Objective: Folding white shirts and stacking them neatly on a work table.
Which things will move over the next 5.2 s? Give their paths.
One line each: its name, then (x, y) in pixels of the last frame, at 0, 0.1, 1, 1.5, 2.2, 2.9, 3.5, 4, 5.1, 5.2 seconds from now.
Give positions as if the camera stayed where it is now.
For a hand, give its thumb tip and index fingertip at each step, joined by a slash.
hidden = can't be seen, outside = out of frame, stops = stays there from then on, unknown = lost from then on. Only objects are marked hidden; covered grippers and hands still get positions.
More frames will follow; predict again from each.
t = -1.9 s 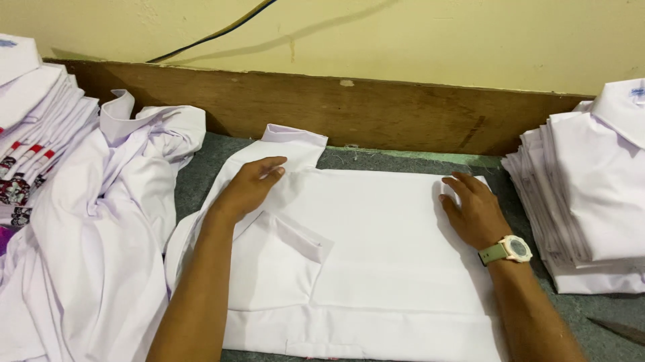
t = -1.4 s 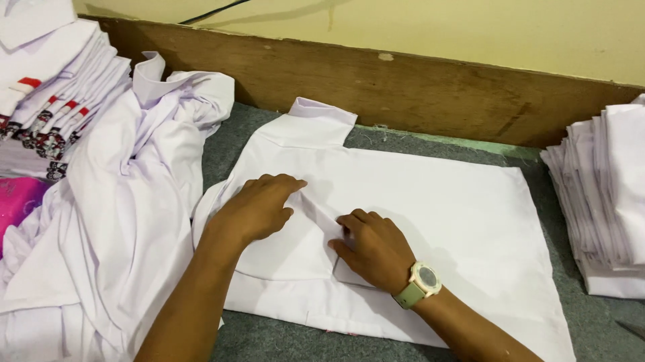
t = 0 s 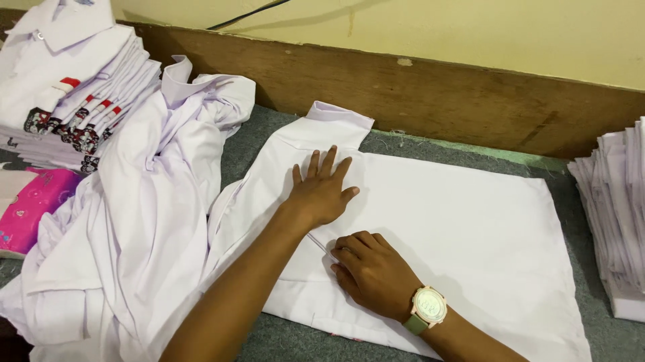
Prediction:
left hand: (354, 186)/(347, 159) (360, 185)/(347, 157) (231, 222)/(210, 221) (216, 238)/(208, 243) (205, 239)/(206, 244) (209, 238)/(205, 240) (282, 174)/(274, 160) (344, 155)/(318, 138) (304, 134)/(279, 129) (301, 133)/(277, 129)
right hand: (334, 266)/(335, 256) (334, 266)/(335, 255) (321, 202)/(310, 191) (242, 184)/(244, 184) (243, 165)/(251, 171) (237, 165)/(254, 173) (340, 137)/(337, 128) (459, 173)/(479, 163) (506, 177)/(530, 171) (505, 177)/(531, 171)

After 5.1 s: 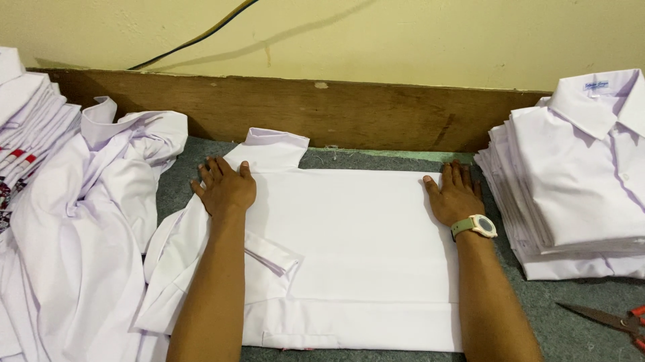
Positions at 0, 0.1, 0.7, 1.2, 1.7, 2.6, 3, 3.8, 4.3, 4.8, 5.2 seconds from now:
white short-sleeved shirt: (328, 253) (328, 254) (327, 253) (332, 254) (329, 253) (325, 266) (327, 271) (331, 272) (334, 273) (326, 282) (325, 269)
left hand: (242, 162)/(217, 159) (239, 161)/(215, 160) (232, 156)/(202, 156) (243, 129)/(238, 143) (227, 154)/(222, 151) (203, 183)/(198, 189) (218, 176)/(204, 174) (228, 201)/(241, 192) (221, 301)/(247, 261) (224, 261)/(234, 243) (202, 186)/(195, 192)
right hand: (427, 176)/(448, 168) (426, 176)/(448, 167) (427, 175)/(448, 167) (451, 177)/(447, 163) (452, 179)/(448, 167) (471, 195)/(467, 185) (472, 215)/(462, 206) (473, 221)/(465, 208) (475, 222)/(467, 208) (319, 255)/(295, 231) (328, 200)/(327, 190)

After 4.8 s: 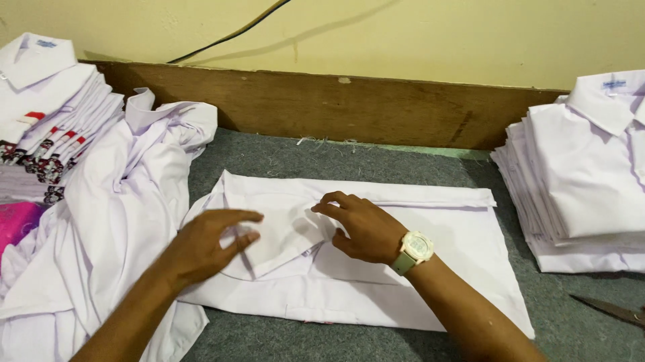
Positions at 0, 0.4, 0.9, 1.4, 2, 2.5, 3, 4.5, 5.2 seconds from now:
white short-sleeved shirt: (348, 253) (347, 250) (342, 248) (337, 246) (335, 244) (338, 251) stops
left hand: (255, 231)/(263, 218) (231, 169)/(224, 176) (231, 182)/(230, 162) (288, 264)/(290, 237) (292, 257)/(289, 250) (222, 170)/(222, 169) (220, 181)/(223, 164) stops
right hand: (339, 232)/(318, 210) (347, 186)/(346, 178) (355, 182)/(375, 179) (339, 198)/(338, 188) (338, 202)/(339, 200) (333, 185)/(331, 183) (310, 167)/(305, 159) (321, 172)/(326, 157) (339, 146)/(334, 147)

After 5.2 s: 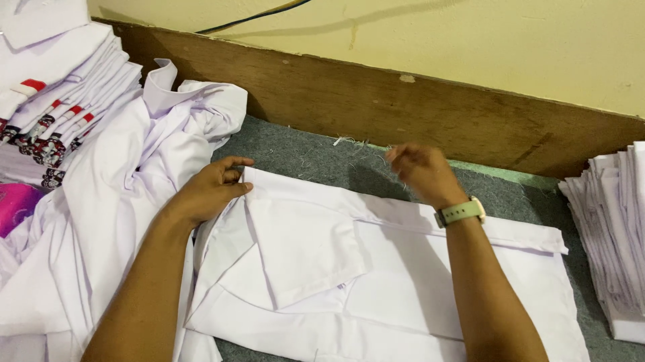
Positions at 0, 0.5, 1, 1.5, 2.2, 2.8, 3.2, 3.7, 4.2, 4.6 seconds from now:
right hand: (394, 161)/(386, 161) (350, 214)/(351, 212) (378, 149)/(368, 165) (327, 249)/(324, 243) (309, 186)/(306, 176) (332, 132)/(352, 105) (301, 172)/(299, 179) (283, 207)/(284, 206) (270, 240)/(279, 237) (298, 200)/(292, 190)

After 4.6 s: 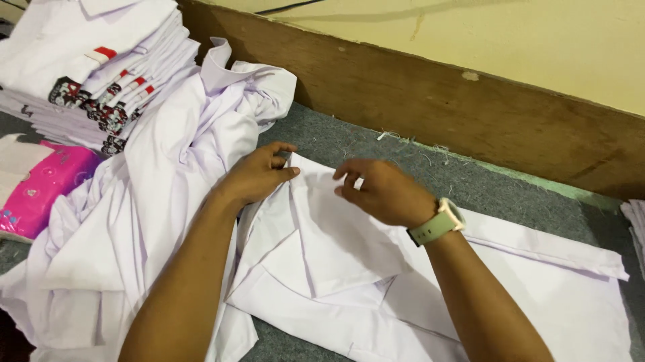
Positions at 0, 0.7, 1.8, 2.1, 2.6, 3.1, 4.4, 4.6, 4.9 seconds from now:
white short-sleeved shirt: (425, 284) (423, 283) (422, 282) (421, 283) (416, 287) (417, 286) (394, 283) (406, 284) (398, 281)
left hand: (293, 173)/(296, 153) (291, 171)/(294, 152) (289, 172)/(292, 151) (288, 173)/(292, 153) (310, 171)/(322, 135) (312, 299)/(338, 198) (344, 215)/(342, 197) (310, 171)/(292, 155) (297, 187)/(294, 162)
right hand: (344, 192)/(338, 180) (358, 192)/(354, 171) (304, 258)/(305, 248) (319, 213)/(312, 208) (398, 207)/(394, 185) (353, 294)/(356, 228) (569, 278)/(562, 276) (567, 264)/(573, 240) (568, 272)/(573, 245)

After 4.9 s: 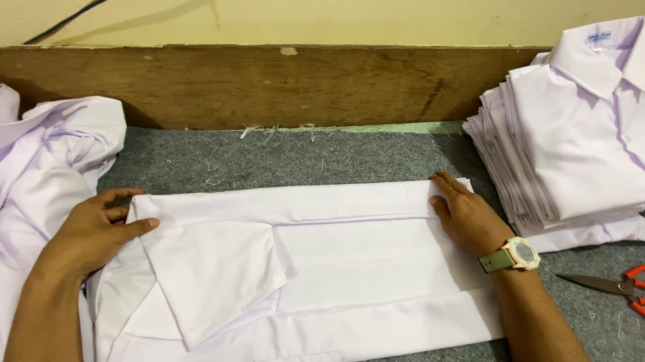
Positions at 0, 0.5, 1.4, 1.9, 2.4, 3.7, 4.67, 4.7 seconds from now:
white short-sleeved shirt: (297, 271) (297, 271) (297, 276) (306, 275) (307, 274) (320, 280) (304, 278) (304, 278)
left hand: (157, 223)/(147, 196) (208, 231)/(196, 188) (241, 280)/(229, 210) (295, 188)/(269, 174) (225, 180)/(196, 169) (150, 199)/(146, 215) (142, 204)/(137, 206) (142, 204)/(136, 206)
right hand: (435, 200)/(433, 175) (435, 192)/(427, 178) (448, 128)/(478, 99) (383, 196)/(394, 169) (425, 189)/(448, 168) (430, 195)/(448, 166) (219, 323)/(216, 308) (217, 330)/(216, 312)

